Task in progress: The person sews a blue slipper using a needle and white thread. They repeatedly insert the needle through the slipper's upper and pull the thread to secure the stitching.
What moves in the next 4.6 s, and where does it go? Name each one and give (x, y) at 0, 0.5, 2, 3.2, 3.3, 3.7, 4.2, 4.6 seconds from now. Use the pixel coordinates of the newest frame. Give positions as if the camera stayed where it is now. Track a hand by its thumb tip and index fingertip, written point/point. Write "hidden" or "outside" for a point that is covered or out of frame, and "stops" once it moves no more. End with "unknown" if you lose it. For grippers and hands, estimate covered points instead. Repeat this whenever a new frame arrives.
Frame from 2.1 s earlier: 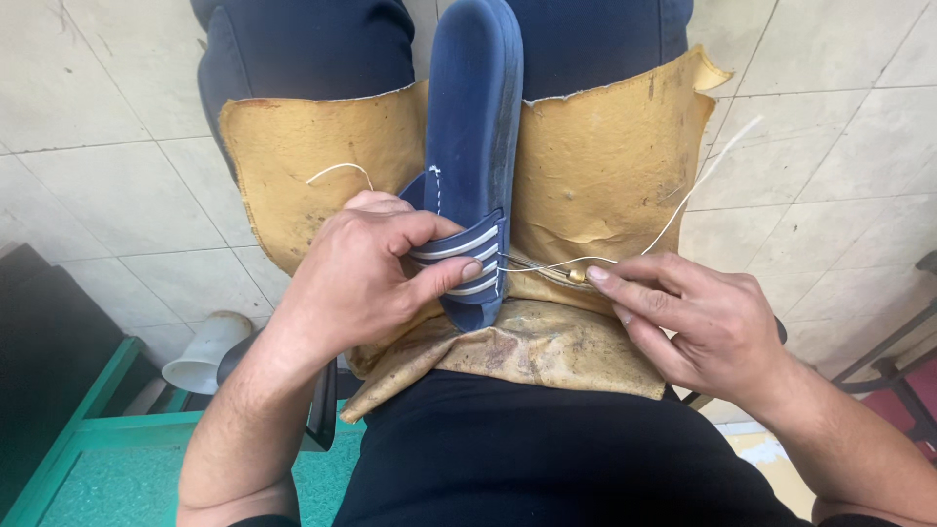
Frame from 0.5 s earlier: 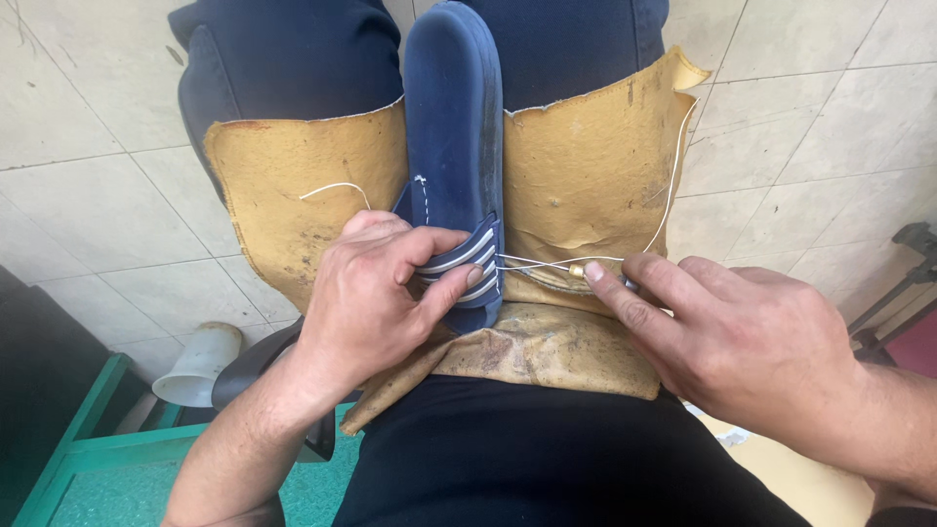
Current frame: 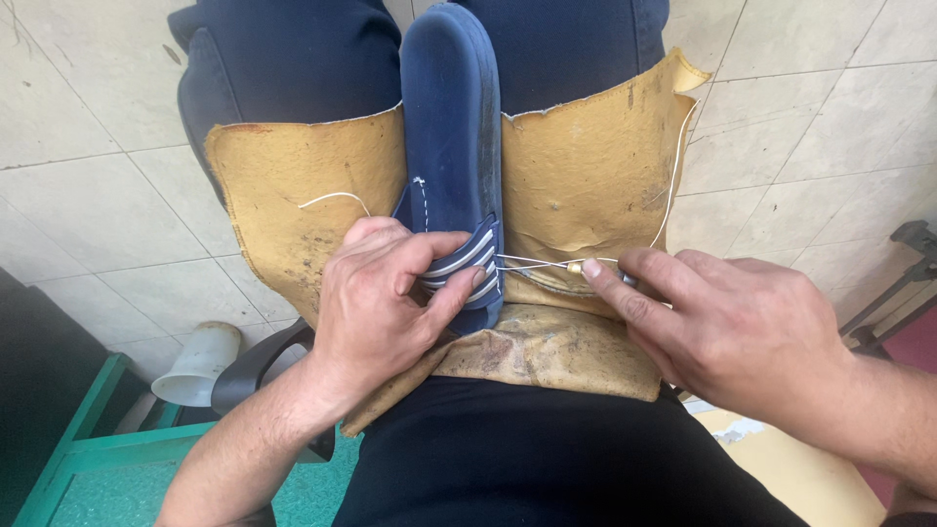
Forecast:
blue slipper with white stripes: (452, 173) (451, 171) (453, 239) (458, 231) stops
wooden-handled sewing awl: (600, 271) (597, 269) (587, 287) (584, 284) (584, 283) (582, 279) (591, 286) (586, 287)
white thread: (615, 261) (615, 261) (551, 275) (544, 273) (541, 273) (531, 275) stops
left hand: (479, 270)/(462, 243) (478, 266)/(466, 242) (443, 278)/(465, 267) (464, 271)/(475, 269) (455, 271)/(469, 264) (457, 278)/(475, 270) (460, 275)/(467, 266) (462, 272)/(466, 267)
right hand: (627, 308)/(594, 265) (615, 304)/(584, 264) (623, 298)/(570, 284) (617, 299)/(566, 278) (619, 297)/(566, 278) (605, 293)/(562, 268) (604, 299)/(579, 286) (603, 305)/(581, 292)

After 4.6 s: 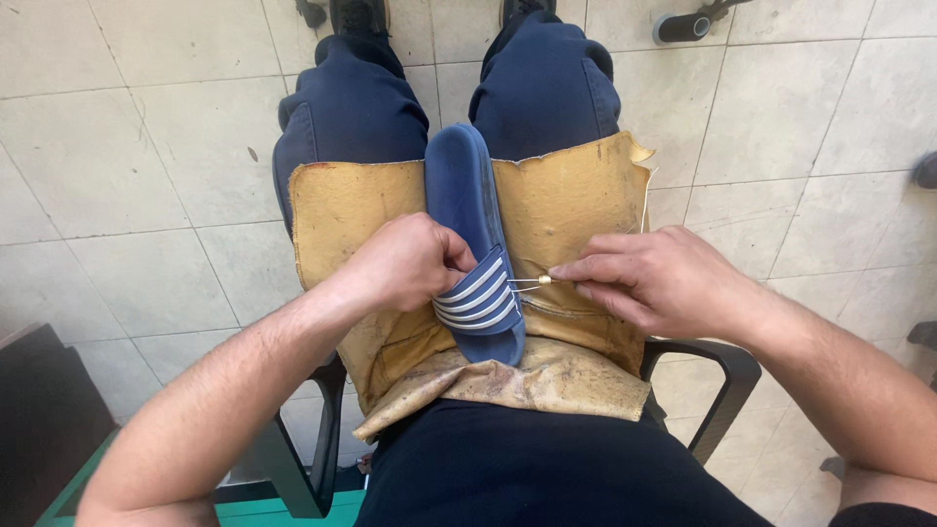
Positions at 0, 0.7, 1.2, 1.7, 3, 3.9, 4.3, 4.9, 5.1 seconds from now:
wooden-handled sewing awl: (568, 278) (571, 282) (642, 259) (667, 276) hidden hidden hidden hidden (656, 302)
white thread: (530, 288) (530, 286) (517, 291) (524, 281) (533, 279) (536, 274) (534, 294) (575, 268) (604, 249)
left hand: (470, 279)/(473, 278) (459, 283)/(482, 288) (461, 287)/(467, 285) (481, 274)/(487, 276) (522, 287)/(516, 286) (527, 280)/(521, 273) (485, 247)/(483, 239) (465, 272)/(477, 278) (470, 278)/(478, 281)
right hand: (582, 291)/(565, 284) (589, 296)/(559, 273) (544, 280)/(535, 264) (577, 282)/(537, 271) (561, 280)/(558, 273) (552, 258)/(544, 252) (551, 304)/(548, 299) (636, 232)/(677, 252) (511, 313)/(529, 243)

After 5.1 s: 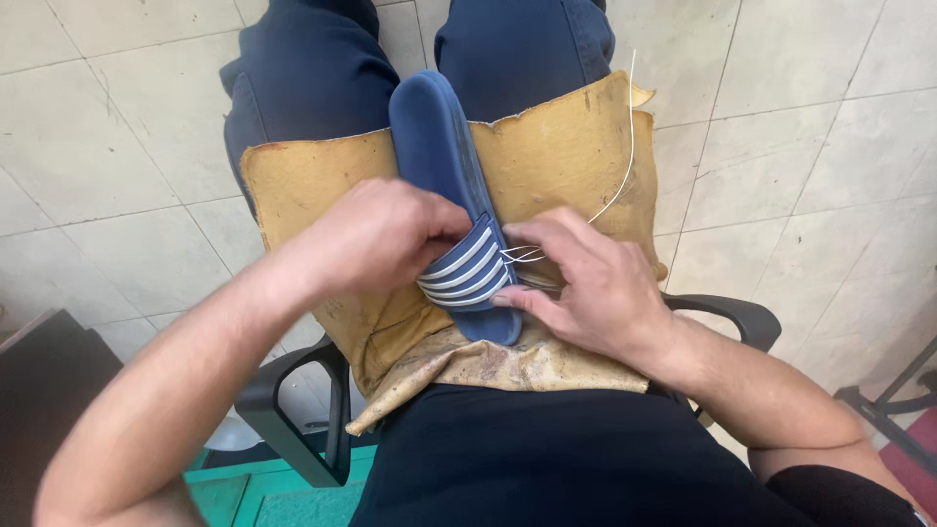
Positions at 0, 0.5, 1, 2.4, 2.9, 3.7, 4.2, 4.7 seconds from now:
blue slipper with white stripes: (454, 205) (449, 192) (450, 185) (457, 211) (459, 265) (446, 210) (446, 188) (443, 177)
wooden-handled sewing awl: (659, 271) (659, 271) (659, 271) hidden hidden (724, 302) (608, 273) (596, 277)
white thread: (600, 214) (422, 234) (463, 241) (552, 275) (538, 298) (588, 231) stops
left hand: (450, 258)/(458, 260) (385, 215)/(357, 228) (413, 151)/(424, 181) (468, 248)/(463, 218) (413, 314)/(441, 297) (450, 264)/(455, 236) (463, 263)/(456, 225) (464, 255)/(451, 225)
right hand: (495, 296)/(512, 216) (497, 287)/(515, 243) (508, 278)/(517, 248) (630, 311)/(595, 329) (635, 353)/(605, 361) (778, 238)/(734, 244) (607, 302)/(579, 251) (594, 280)/(564, 258)

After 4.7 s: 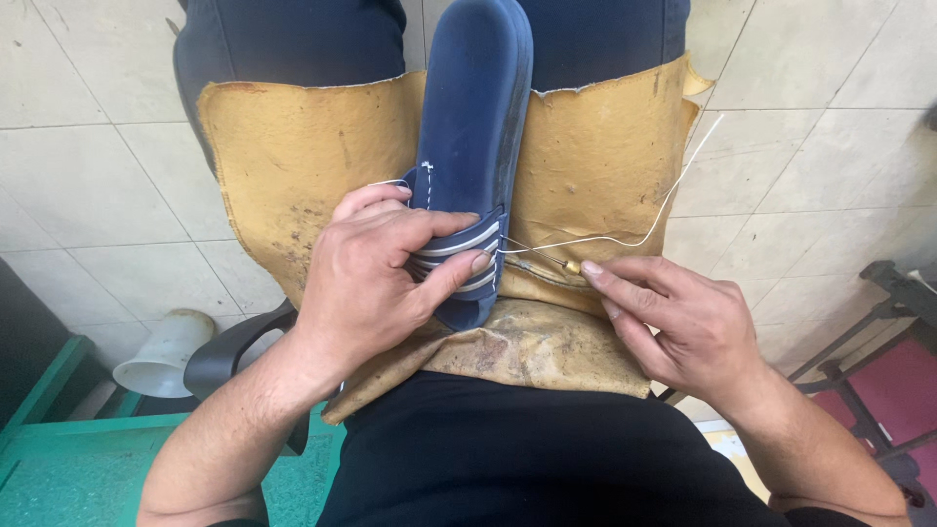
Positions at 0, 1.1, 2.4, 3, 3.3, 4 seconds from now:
right hand: (614, 295)/(588, 270) (633, 292)/(601, 259) (635, 299)/(600, 261) (630, 297)/(599, 261) (632, 304)/(601, 265) (640, 310)/(605, 255)

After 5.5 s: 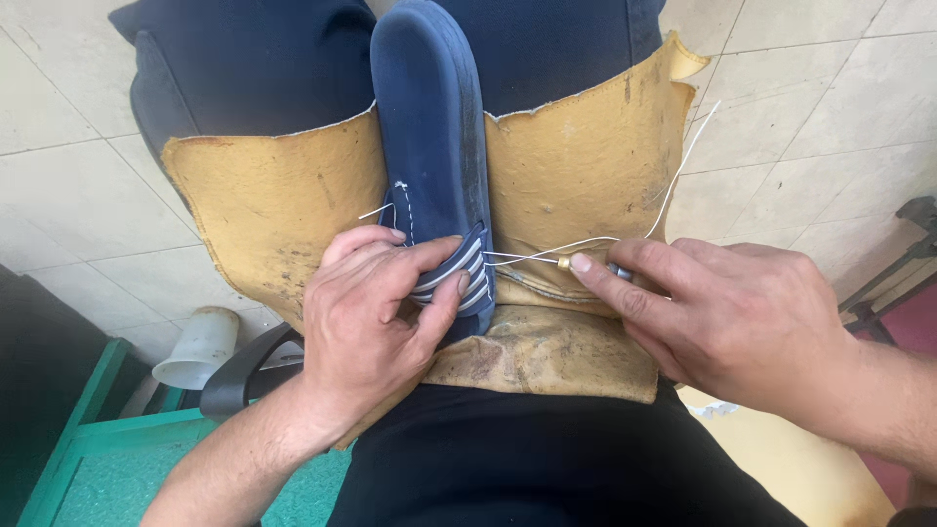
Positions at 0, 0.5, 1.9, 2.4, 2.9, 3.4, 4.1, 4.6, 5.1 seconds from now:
blue slipper with white stripes: (435, 168) (433, 169) (446, 208) (432, 211) (428, 211) (428, 213) (427, 232) (440, 244) (441, 243)
wooden-handled sewing awl: (597, 268) (586, 269) (575, 272) (581, 307) (579, 303) (579, 312) (584, 341) (578, 341) (576, 344)
white thread: (608, 239) (608, 239) (570, 237) (494, 235) (487, 239) (487, 246) (573, 244) (578, 257) (575, 257)
left hand: (461, 273)/(456, 247) (460, 272)/(455, 247) (422, 266)/(430, 235) (403, 280)/(409, 288) (404, 289)/(407, 304) (405, 298)/(413, 309) (423, 323)/(438, 317) (461, 329)/(427, 346) (455, 331)/(427, 342)
right hand: (621, 305)/(582, 264) (604, 299)/(562, 263) (606, 291)/(563, 264) (604, 323)/(567, 301) (599, 321)/(569, 296) (602, 332)/(570, 307) (624, 361)/(572, 341) (631, 380)/(567, 344) (622, 377)/(562, 338)

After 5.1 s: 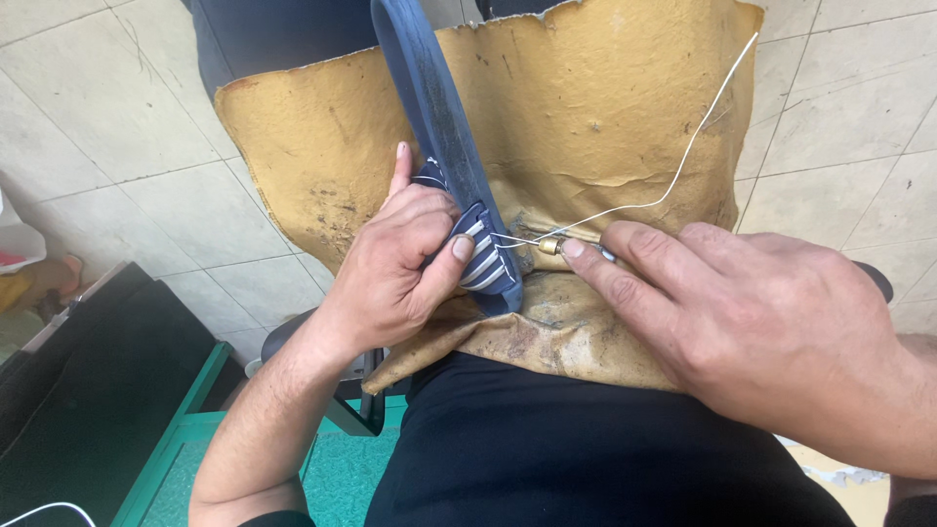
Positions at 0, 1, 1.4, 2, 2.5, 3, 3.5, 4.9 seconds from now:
wooden-handled sewing awl: (590, 250) (596, 223) (600, 222) (598, 217) (596, 209) (593, 200) stops
white thread: (615, 209) (531, 222) (534, 227) (536, 223) (536, 216) stops
left hand: (464, 239)/(441, 260) (430, 208)/(450, 211) (446, 197)/(437, 191) (464, 180)/(461, 176) (470, 202)/(472, 191) (470, 210)/(472, 203) (472, 207)/(472, 196) (471, 202)/(471, 199)
right hand: (644, 285)/(575, 244) (626, 251)/(588, 218) (628, 246)/(591, 216) (632, 238)/(594, 208) (627, 224)/(585, 195) (624, 217)/(575, 188) (629, 217)/(581, 189) (634, 210)/(574, 189)

